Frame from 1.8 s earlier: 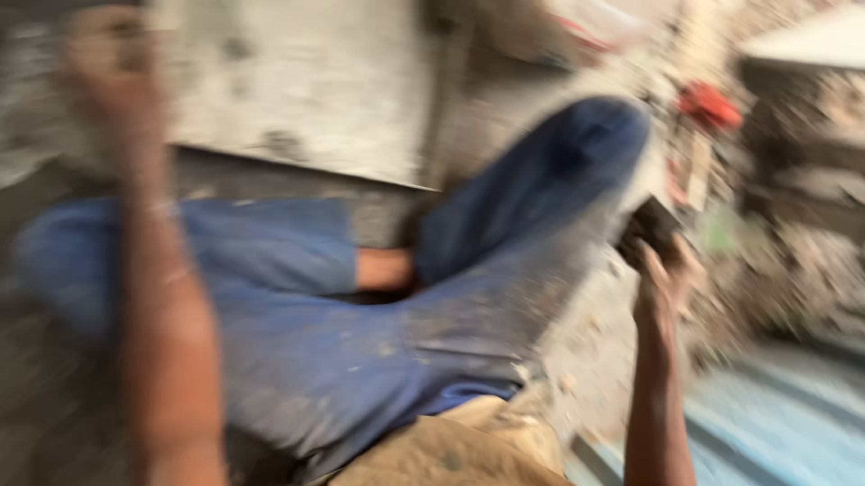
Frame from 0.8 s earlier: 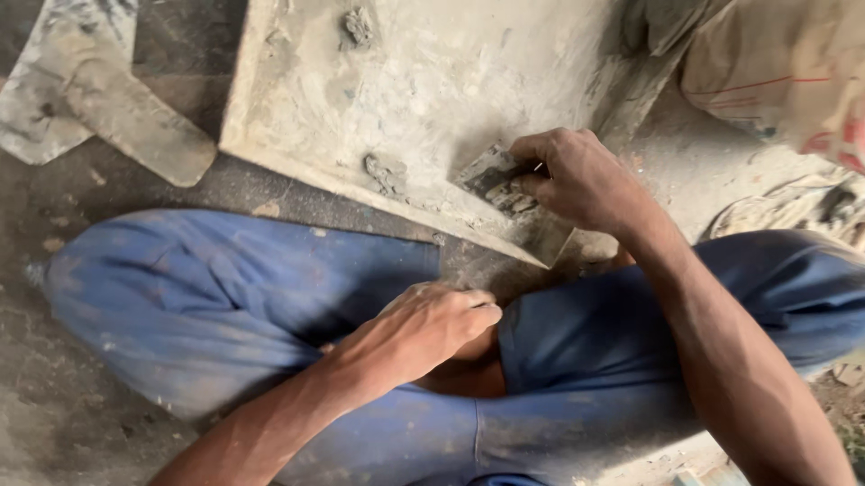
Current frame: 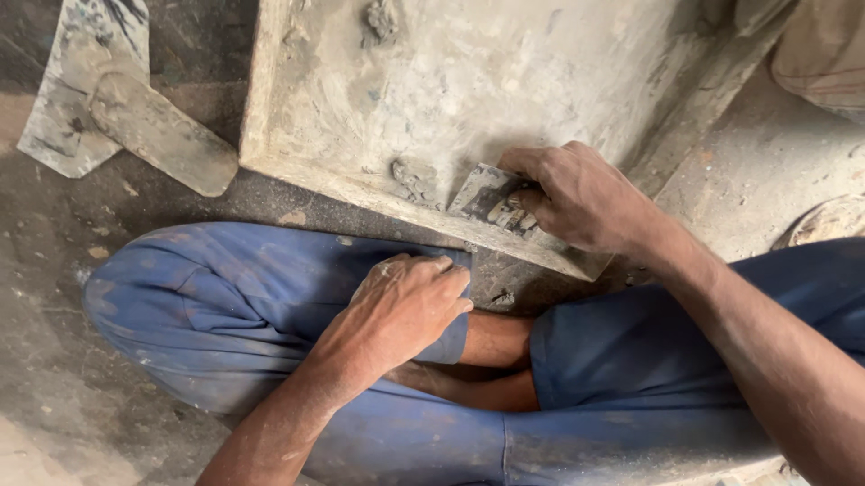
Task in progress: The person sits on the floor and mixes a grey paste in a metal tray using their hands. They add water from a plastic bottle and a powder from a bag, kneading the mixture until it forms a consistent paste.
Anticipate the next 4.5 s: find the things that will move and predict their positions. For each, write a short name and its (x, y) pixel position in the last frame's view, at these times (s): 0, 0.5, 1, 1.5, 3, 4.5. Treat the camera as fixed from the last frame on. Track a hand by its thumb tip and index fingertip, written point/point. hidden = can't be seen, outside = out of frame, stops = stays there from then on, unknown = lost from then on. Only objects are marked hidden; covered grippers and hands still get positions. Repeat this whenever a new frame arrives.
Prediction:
small rectangular metal scraper: (495, 200) (521, 222) (609, 193) (788, 134) (531, 299) (509, 343)
left hand: (464, 304)/(445, 291) (457, 311)/(440, 296) (300, 141)/(293, 133) (332, 2)/outside outside outside
right hand: (524, 194)/(500, 171) (529, 220)/(504, 202) outside (802, 128)/(856, 22) (550, 288)/(532, 272) outside

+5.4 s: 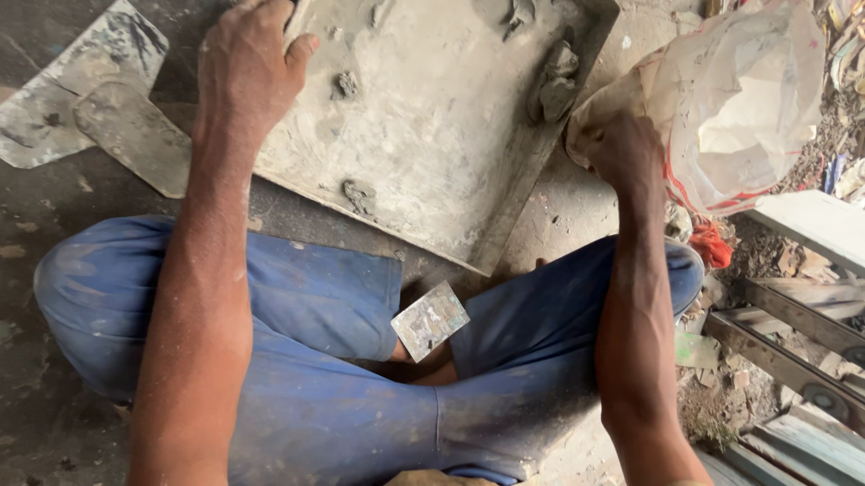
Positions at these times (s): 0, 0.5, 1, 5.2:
right hand: (605, 119)/(586, 124) (590, 75)/(575, 76) (568, 143)/(561, 133) (542, 63)/(540, 44)

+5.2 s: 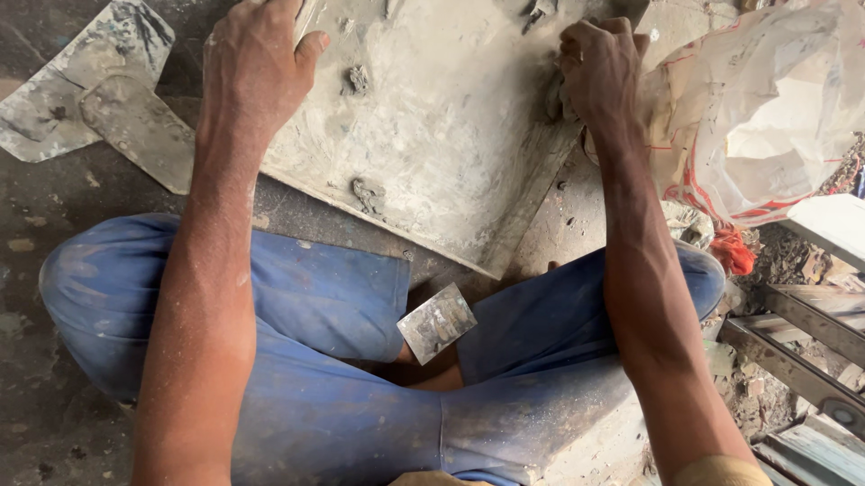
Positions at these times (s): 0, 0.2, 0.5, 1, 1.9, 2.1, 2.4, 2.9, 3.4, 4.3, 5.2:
left hand: (346, 19)/outside (345, 18)/outside (343, 20)/outside (342, 19)/outside (337, 25)/outside (341, 24)/outside (344, 21)/outside (345, 22)/outside (343, 26)/outside (338, 37)/outside (342, 33)/outside
right hand: (564, 53)/(562, 32) (563, 53)/(560, 36) (573, 58)/(564, 46) (641, 12)/outside (561, 29)/(554, 9) (563, 29)/(560, 12) (564, 35)/(557, 20) (563, 37)/(552, 13) (562, 36)/(542, 18) unknown

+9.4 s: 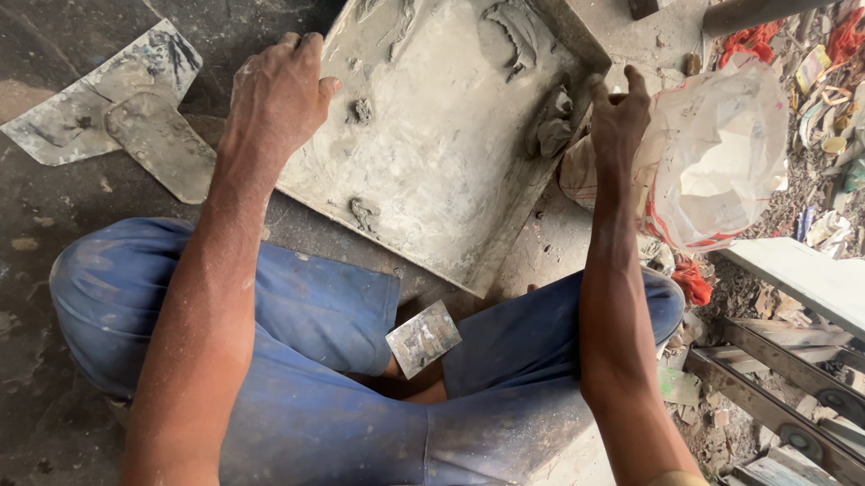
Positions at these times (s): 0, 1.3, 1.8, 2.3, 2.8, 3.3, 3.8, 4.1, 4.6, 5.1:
small rectangular metal scraper: (423, 339) (423, 339) (423, 339) (423, 339) (422, 339) (417, 328) (488, 318) (475, 310) (471, 293) (470, 298)
left hand: (351, 69)/(322, 17) (354, 69)/(324, 18) (397, 119)/(385, 23) (460, 278)/(446, 247) (457, 290)/(469, 270) (461, 287)/(472, 272) (508, 297)/(500, 295) (491, 322)/(485, 313) (486, 300)/(482, 282) (490, 302)/(469, 293)
right hand: (589, 48)/(638, 29) (577, 108)/(604, 73) (636, 345)/(684, 337) (577, 427)/(601, 408) (419, 381)/(435, 349) (411, 361)/(428, 345) (530, 318)/(513, 316) (502, 320)/(492, 323) (484, 317)/(478, 312) (480, 326)/(474, 334)

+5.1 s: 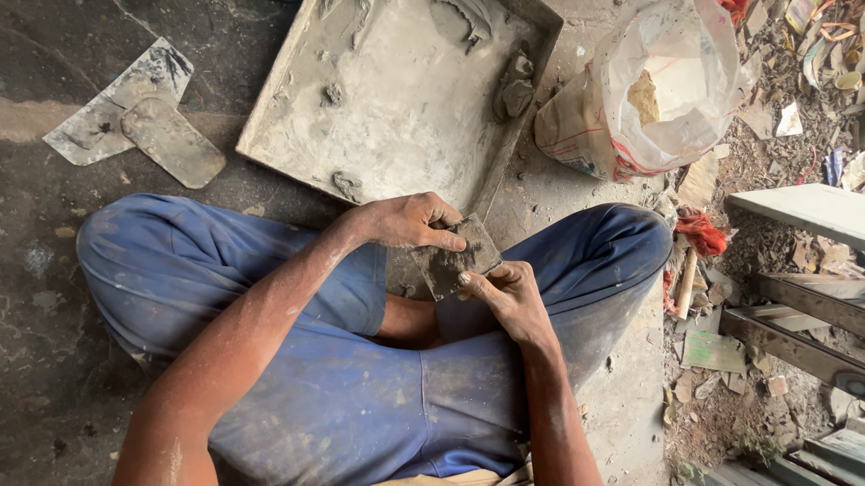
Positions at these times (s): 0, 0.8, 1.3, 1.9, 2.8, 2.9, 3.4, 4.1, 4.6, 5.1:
small rectangular metal scraper: (457, 257) (443, 204) (433, 180) (434, 180) (434, 177) (436, 177) (443, 194) (497, 140) (534, 104) (541, 111)
square metal tray with grey paste: (403, 105) (403, 105) (403, 105) (403, 105) (403, 105) (403, 105) (403, 105) (403, 105) (413, 86) (432, 76)
left hand: (468, 248)/(452, 248) (444, 192)/(431, 186) (435, 172)/(410, 160) (443, 166)/(422, 140) (436, 170)/(417, 157) (440, 169)/(421, 151) (452, 180)/(441, 162) outside outside (337, 7)/outside
right hand: (467, 279)/(464, 289) (661, 347)/(716, 330) (650, 354)/(669, 328) (616, 332)/(613, 313) (530, 394)/(578, 375) (530, 395)/(554, 381) (523, 332)/(578, 274) (528, 90)/(532, 74) (510, 90)/(528, 88) (552, 96)/(542, 91)

